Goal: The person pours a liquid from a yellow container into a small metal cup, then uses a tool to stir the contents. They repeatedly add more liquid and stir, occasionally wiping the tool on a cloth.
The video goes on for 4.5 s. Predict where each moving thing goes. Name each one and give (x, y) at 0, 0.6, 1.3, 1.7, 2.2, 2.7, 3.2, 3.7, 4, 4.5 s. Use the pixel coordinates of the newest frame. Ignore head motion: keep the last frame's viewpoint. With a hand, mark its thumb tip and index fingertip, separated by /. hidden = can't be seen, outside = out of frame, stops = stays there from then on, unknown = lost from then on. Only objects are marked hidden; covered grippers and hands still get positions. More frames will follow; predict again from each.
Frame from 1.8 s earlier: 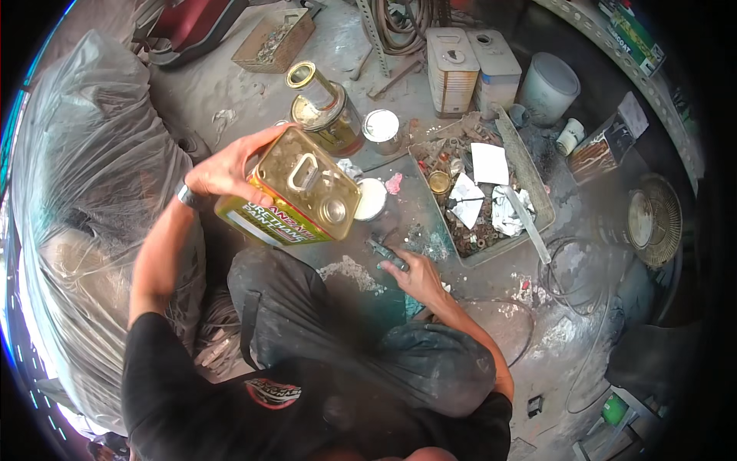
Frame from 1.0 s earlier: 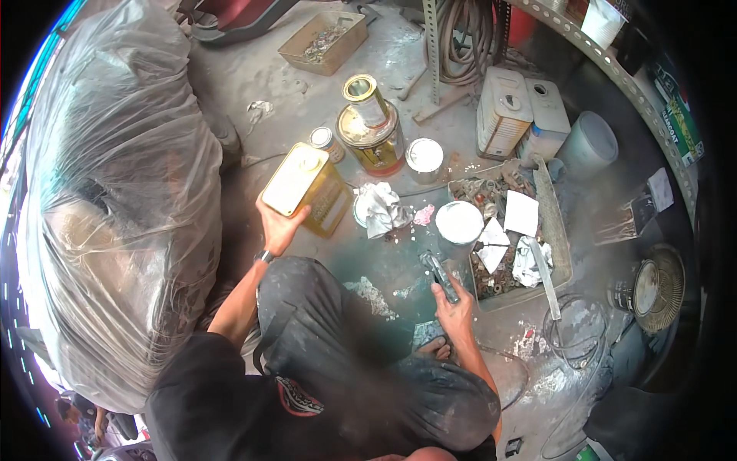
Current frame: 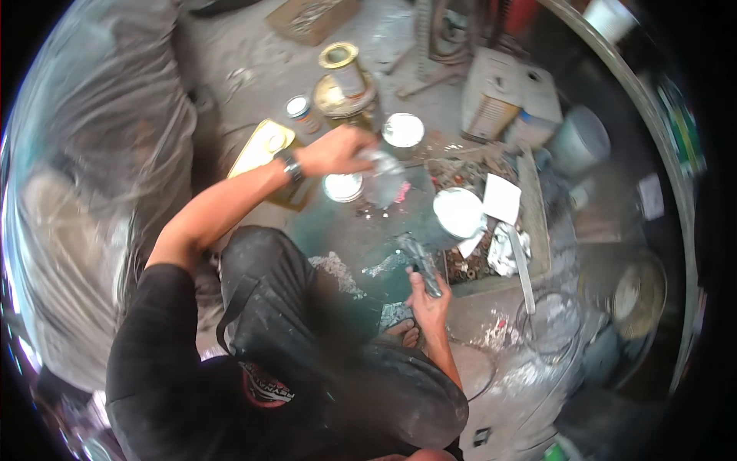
metal spray gun with paint cup: (440, 240) (445, 239) (424, 228) (432, 227) (437, 235) (364, 250) (396, 241) (402, 237) (404, 235) (410, 231)
crumpled white cloth: (383, 175) (455, 180) stops
left hand: (369, 167)/(368, 154) (415, 178)/(406, 148) (306, 82)/(300, 70) (437, 53)/(430, 31) (335, 209)/(348, 163) (337, 205)/(345, 157) (338, 202)/(344, 158) (336, 203)/(343, 160) (335, 205)/(343, 162) (344, 205)/(346, 162)
right hand: (411, 273)/(416, 263) (417, 279)/(418, 270) (402, 265)/(413, 254) (408, 266)/(423, 256) (410, 270)/(420, 258) (365, 288)/(374, 269) (382, 279)/(392, 263) (390, 271)/(400, 257) stops

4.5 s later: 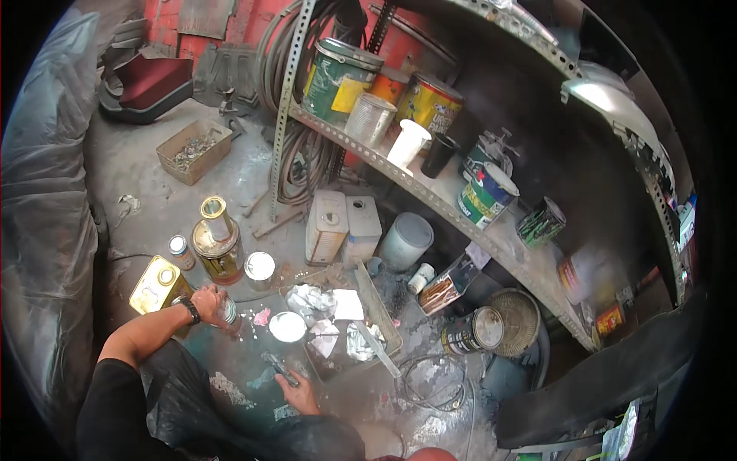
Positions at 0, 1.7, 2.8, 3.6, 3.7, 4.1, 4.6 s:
metal spray gun with paint cup: (281, 346) (282, 349) (279, 338) (341, 277) (337, 271) (341, 250) (332, 244)
round metal spray cup lid: hidden (313, 156) (270, 302) (353, 241) (349, 235) (355, 214) (343, 208)
left hand: (224, 330)/(222, 294) (296, 165)/(296, 150) (281, 328)/(291, 288) (319, 360)/(331, 318) (315, 357)/(324, 317) (307, 353)/(312, 329) (303, 354)/(309, 333)
right hand: (275, 376)/(281, 369) (281, 377)/(284, 369) (280, 370)/(288, 359) (315, 308)/(314, 305) (323, 298)/(319, 302) (318, 270)/(317, 283) (310, 259)/(308, 272)

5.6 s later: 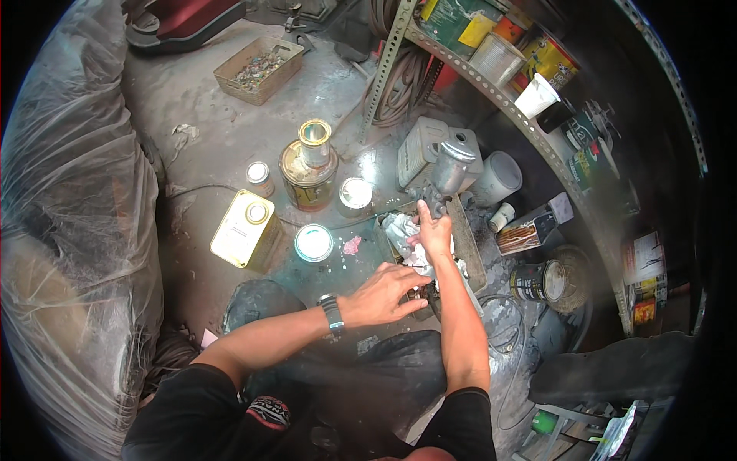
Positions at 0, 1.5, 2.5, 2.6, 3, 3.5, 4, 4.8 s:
metal spray gun with paint cup: (444, 182) (438, 186) (386, 277) (382, 277) (371, 288) (369, 292) (361, 288) (361, 291)
round metal spray cup lid: (458, 150) (449, 154) (390, 255) (385, 255) (387, 267) (389, 267) (383, 267) (385, 273)
left hand: (422, 305)/(429, 281) (417, 303)/(426, 278) (382, 283)/(381, 245) (381, 284)/(381, 246) (380, 290)/(387, 253) (381, 289)/(389, 247) (376, 288)/(386, 249) (380, 293)/(391, 253)
right hand: (419, 201)/(418, 212) (411, 206)/(415, 211) (371, 315)/(377, 296) (369, 316)/(375, 296) (367, 320)/(371, 301) (366, 322)/(369, 302) stops

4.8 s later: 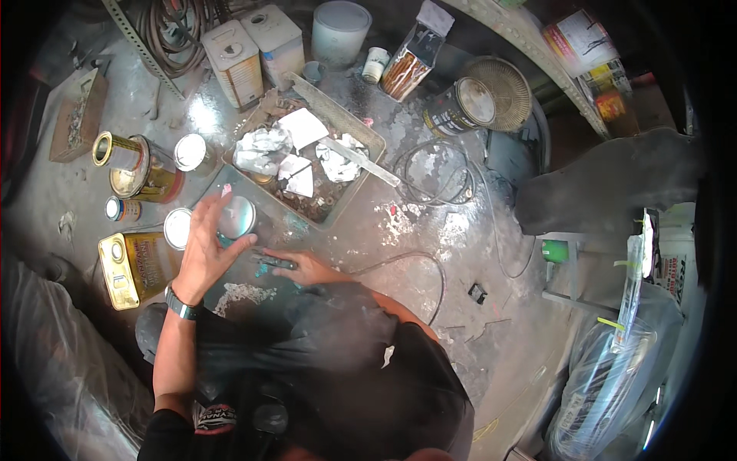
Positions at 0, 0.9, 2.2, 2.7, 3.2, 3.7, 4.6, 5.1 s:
metal spray gun with paint cup: (253, 237) (259, 227) (260, 234) (270, 236) (276, 230) (276, 214) (318, 134) (257, 196)
round metal spray cup lid: (235, 217) (237, 207) (231, 224) (211, 212) (197, 211) (195, 207) (187, 199) (118, 213)
left hand: (247, 239)/(228, 193) (246, 237)/(226, 192) (245, 247)/(235, 199) (235, 235)/(214, 191) (222, 228)/(196, 187) (216, 227)/(191, 190) (202, 220)/(178, 182) (142, 213)/(118, 200)
right hand: (275, 270)/(266, 245) (278, 267)/(269, 240) (281, 270)/(271, 243) (284, 270)/(278, 242) (286, 265)/(281, 240) (289, 250)/(283, 241) (305, 172)/(300, 174) (272, 243)/(279, 243)

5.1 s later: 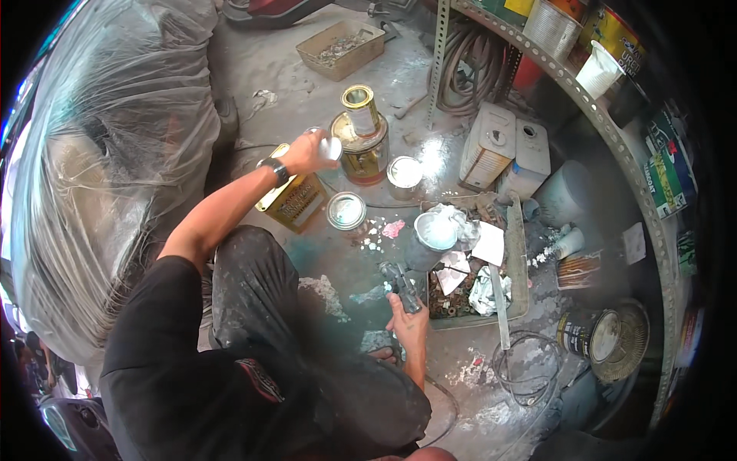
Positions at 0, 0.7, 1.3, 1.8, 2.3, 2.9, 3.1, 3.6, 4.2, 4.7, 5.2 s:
yellow rectangular paint thinner can: (290, 194) (292, 186) (297, 188) (323, 219) (313, 213) (315, 213) (320, 220) (290, 188) (290, 196) stops
metal spray gun with paint cup: (420, 256) (407, 272) (396, 262) (379, 266) (371, 267) (371, 267) (373, 268) (401, 271) (403, 269) (390, 271) (392, 265)
round metal spray cup lid: (329, 149) (353, 141) (353, 141) (353, 141) (353, 141) (353, 141) (353, 141) (353, 141) (353, 141) (353, 152) (356, 141)
left hand: (337, 167)/(330, 138) (288, 216)/(257, 189) (279, 194)/(286, 136) (298, 225)/(360, 156) (314, 227)/(381, 161) (306, 230)/(376, 161) (291, 234)/(342, 159) (284, 198)/(256, 164) (319, 162)/(309, 148) (352, 148)/(341, 138) (362, 157)/(356, 131)
right hand: (394, 295)/(395, 299) (386, 304)/(397, 294) (378, 300)/(391, 286) (373, 299)/(388, 282) (362, 302)/(378, 284) (359, 302)/(372, 287) (360, 302)/(373, 288) (380, 302)/(393, 291) (380, 299)/(394, 287) (374, 304)/(388, 291) (373, 299)/(388, 288)

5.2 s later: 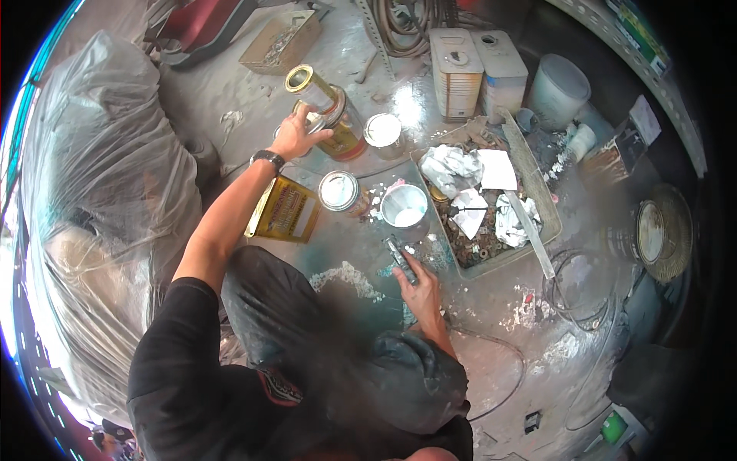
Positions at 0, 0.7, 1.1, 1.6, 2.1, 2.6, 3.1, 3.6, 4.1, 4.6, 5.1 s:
metal spray gun with paint cup: (401, 228) (386, 234) (385, 230) (388, 233) (419, 233) (443, 236) (503, 161) (481, 104) (472, 95) (470, 102) (473, 107)
round metal spray cup lid: (314, 122) (399, 213) (396, 205) (394, 202) (420, 202) (442, 207) (517, 123) (484, 58) (468, 58) (473, 64) (476, 72)
left hand: (331, 135)/(316, 113) (392, 225)/(408, 191) (389, 221)/(404, 180) (387, 216)/(403, 178) (363, 279)/(395, 233) (346, 248)/(367, 204) (350, 255)/(368, 215) (364, 258)/(380, 221) stops
right hand: (394, 270)/(406, 253) (382, 271)/(393, 256) (383, 272)/(392, 251) (379, 273)/(390, 255) (411, 269)/(423, 251) (426, 273)/(435, 262) (472, 204)/(468, 219) (464, 126)/(474, 143) (449, 123)/(457, 145) (450, 132)/(456, 154) (448, 135)/(453, 161)

